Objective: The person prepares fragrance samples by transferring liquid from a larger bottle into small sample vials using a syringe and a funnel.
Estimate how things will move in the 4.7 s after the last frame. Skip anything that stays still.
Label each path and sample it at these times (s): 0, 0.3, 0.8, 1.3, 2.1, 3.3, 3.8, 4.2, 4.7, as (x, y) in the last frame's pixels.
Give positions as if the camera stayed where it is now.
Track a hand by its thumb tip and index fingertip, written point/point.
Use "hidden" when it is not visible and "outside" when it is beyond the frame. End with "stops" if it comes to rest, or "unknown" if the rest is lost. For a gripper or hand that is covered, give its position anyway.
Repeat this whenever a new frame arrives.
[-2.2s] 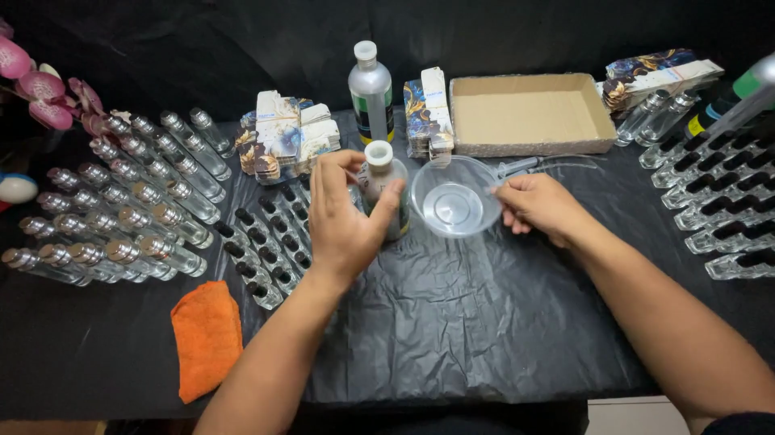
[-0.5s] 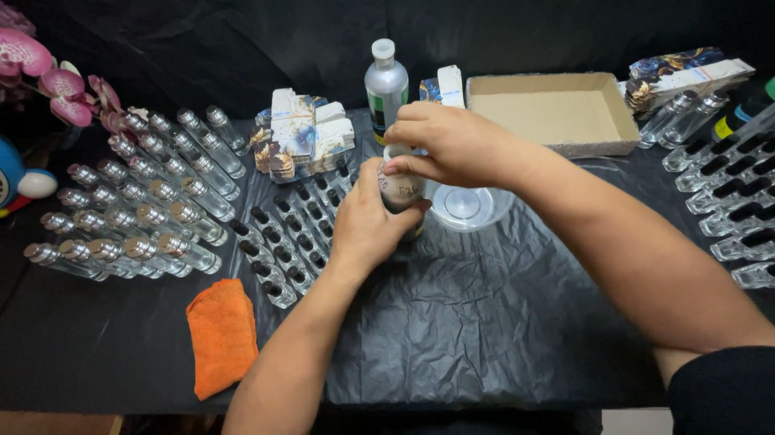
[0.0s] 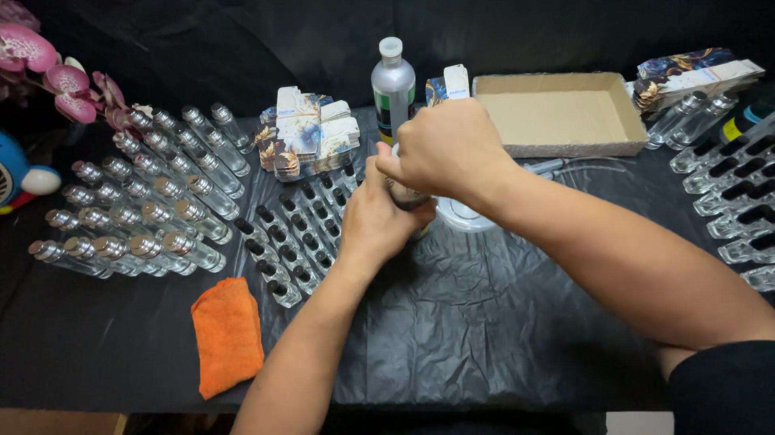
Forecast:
white bottle cap: (404, 151) (405, 152) (407, 153) (407, 149) (410, 146) (575, 186) (578, 206) (574, 210) hidden
right hand: (383, 148)/(426, 156) (384, 166)/(420, 151) (407, 180)/(406, 153) (396, 171)/(396, 150) (397, 168)/(393, 150) (572, 200)/(580, 172) (574, 220)/(581, 196) (570, 225)/(577, 196) (540, 199)/(536, 185)

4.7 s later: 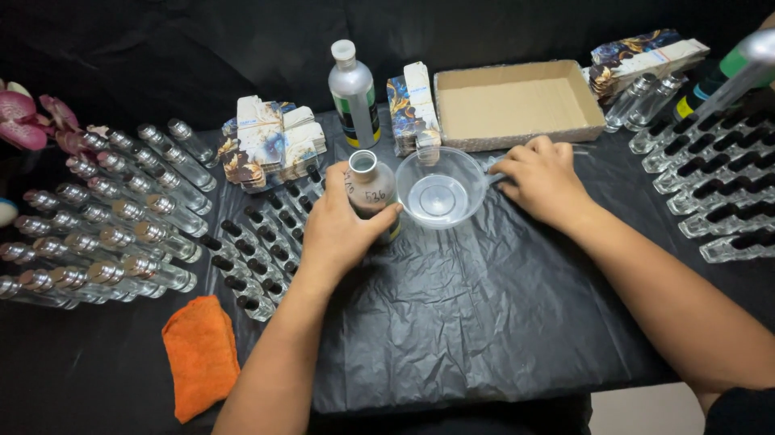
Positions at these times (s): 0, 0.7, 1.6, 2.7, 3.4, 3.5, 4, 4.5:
plastic syringe with tube: (494, 178) (493, 179) (445, 249) (420, 277) stops
small square glass vial: (318, 186) (318, 186) (318, 186) (318, 186) (318, 186) (340, 199) (326, 128) (459, 208)
small black vial cap: (315, 176) (315, 176) (315, 176) (315, 176) (331, 186) (327, 184) (279, 117) (452, 195)
left hand: (399, 208)/(354, 169) (401, 209)/(355, 168) (354, 186)/(330, 148) (309, 181)/(309, 179) (332, 195)/(331, 181) (329, 193)/(330, 181) (285, 129)/(289, 90) (455, 212)/(446, 173)
right hand: (504, 187)/(499, 174) (498, 184)/(499, 174) (472, 245)/(452, 231) (473, 274)/(464, 264) (540, 207)/(537, 195) (542, 204)/(539, 194) (526, 202)/(518, 191) (460, 222)/(455, 185)

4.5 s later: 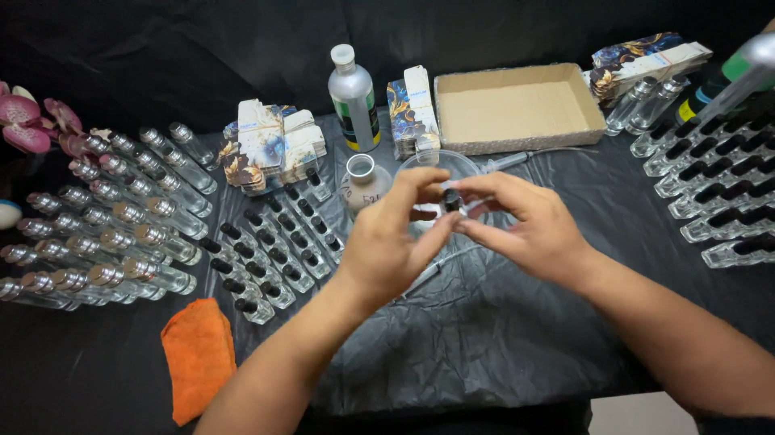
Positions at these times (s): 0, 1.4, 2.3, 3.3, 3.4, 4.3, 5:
small square glass vial: (452, 210) (444, 241) (438, 244) (441, 248) (442, 248) (440, 243) (448, 241)
small black vial cap: (451, 197) (504, 214) hidden hidden hidden (502, 219) (502, 219)
black spray pump with dip tube: hidden (457, 229) (456, 226) (461, 232) (463, 232) (522, 188) (527, 210)
left hand: (453, 214)/(444, 175) (451, 257)/(447, 226) (451, 250)/(446, 223) (454, 262)/(451, 235) (454, 262)/(451, 237) (453, 259)/(450, 232) (448, 257)/(446, 229)
right hand: (459, 224)/(454, 186) (505, 226)/(501, 214) (439, 227)/(470, 236) (459, 246)/(446, 228) (464, 248)/(449, 235) (520, 204)/(511, 189) (518, 213)/(519, 206)

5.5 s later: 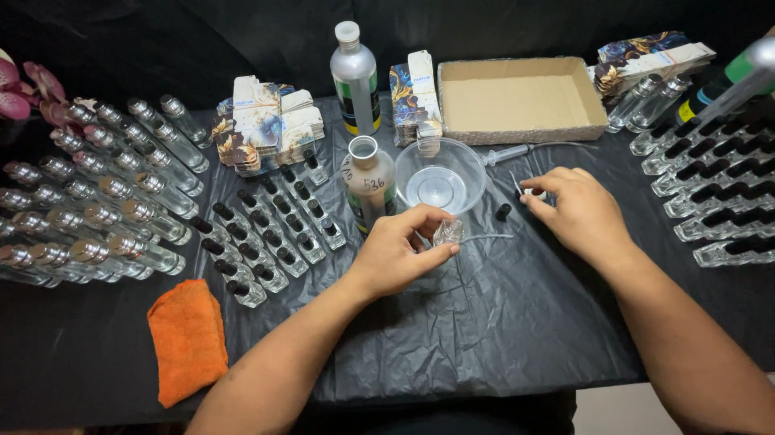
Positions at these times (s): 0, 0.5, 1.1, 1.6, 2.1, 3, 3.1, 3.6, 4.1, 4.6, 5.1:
plastic syringe with tube: hidden hidden hidden (429, 260) (402, 214) (274, 85) (304, 90) (325, 85) (325, 96) stops
small square glass vial: (448, 233) (449, 225) (463, 220) (479, 209) (485, 201) (480, 205) stops
left hand: (450, 248)/(449, 221) (454, 238)/(450, 203) (456, 247)/(444, 206) (411, 270)/(400, 268) (392, 231)/(387, 213) (262, 76)/(252, 41) (301, 83)/(294, 49) (318, 87)/(333, 65) (308, 80)/(343, 73) (317, 73)/(348, 76) (302, 79)/(345, 71)
right hand: (528, 198)/(526, 186) (470, 244)/(479, 165) (464, 232)/(461, 206) (478, 221)/(477, 197) (482, 214)/(481, 188) (477, 219)/(476, 195) stops

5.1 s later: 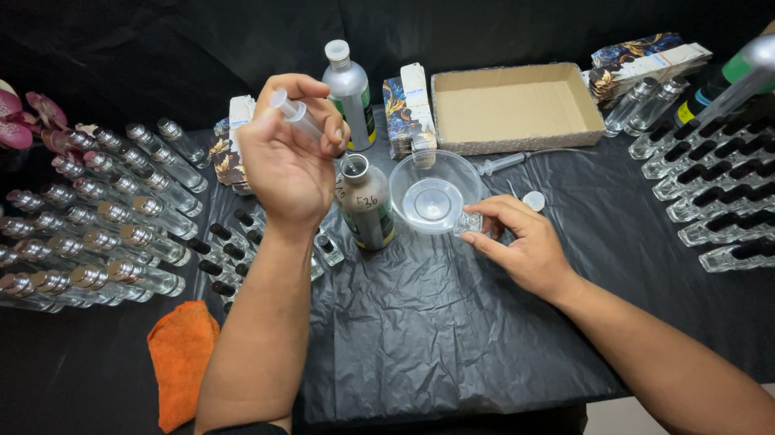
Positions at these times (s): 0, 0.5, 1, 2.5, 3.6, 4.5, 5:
plastic syringe with tube: (305, 122) (313, 114) (312, 113) (266, 116) (219, 115) (164, 124) (308, 131)
small square glass vial: (469, 222) (468, 223) (468, 223) (471, 191) (450, 186) (438, 198) (431, 202)
left hand: (278, 107)/(322, 97) (288, 95)/(321, 90) (278, 87)/(315, 86) (158, 88)/(259, 86) (83, 116)/(189, 87) (38, 152)/(103, 97) (189, 134)/(290, 118)
right hand: (466, 237)/(464, 212) (466, 237)/(464, 212) (466, 237)/(464, 211) (467, 205)/(466, 179) (444, 199)/(444, 175) (434, 212)/(432, 189) (427, 217)/(425, 192)

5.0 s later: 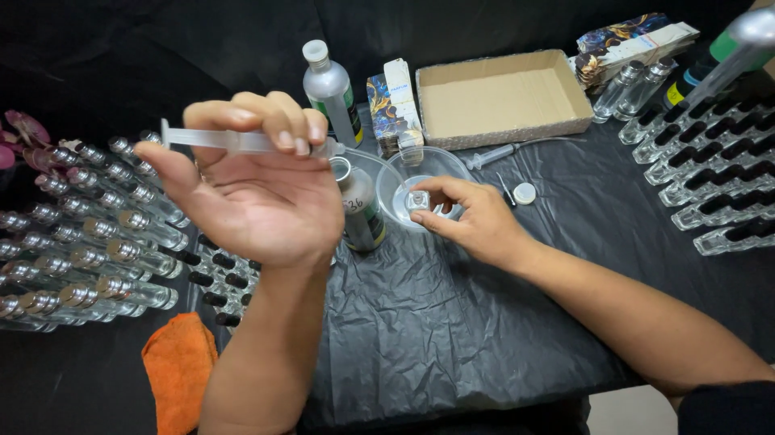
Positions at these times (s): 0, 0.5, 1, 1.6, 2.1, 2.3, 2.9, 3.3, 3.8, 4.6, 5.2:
plastic syringe with tube: (272, 143) (298, 146) (285, 144) (280, 142) (279, 138) (280, 138) (305, 126) (305, 132) (308, 130) (323, 133) (321, 144)
small square glass vial: (419, 202) (418, 203) (421, 201) (420, 200) (418, 200) (416, 207) (420, 220) (419, 220) (419, 220) (416, 198) (416, 192)
left hand: (145, 154)/(251, 130) (187, 148)/(291, 137) (194, 132)/(261, 110) (205, 132)/(256, 107) (221, 136)/(257, 107) (228, 122)/(262, 108) (246, 105)/(292, 94) (232, 108)/(289, 91) (240, 107)/(297, 89) (289, 121)/(325, 112) (275, 126)/(320, 131)
right hand: (416, 217)/(413, 191) (414, 218)/(416, 194) (418, 215)/(417, 190) (417, 216)/(415, 189) (419, 215)/(411, 190) (423, 214)/(408, 191) (425, 217)/(404, 201) (423, 218)/(403, 203) (425, 221)/(402, 202) (420, 206)/(405, 183) (421, 197)/(405, 176)

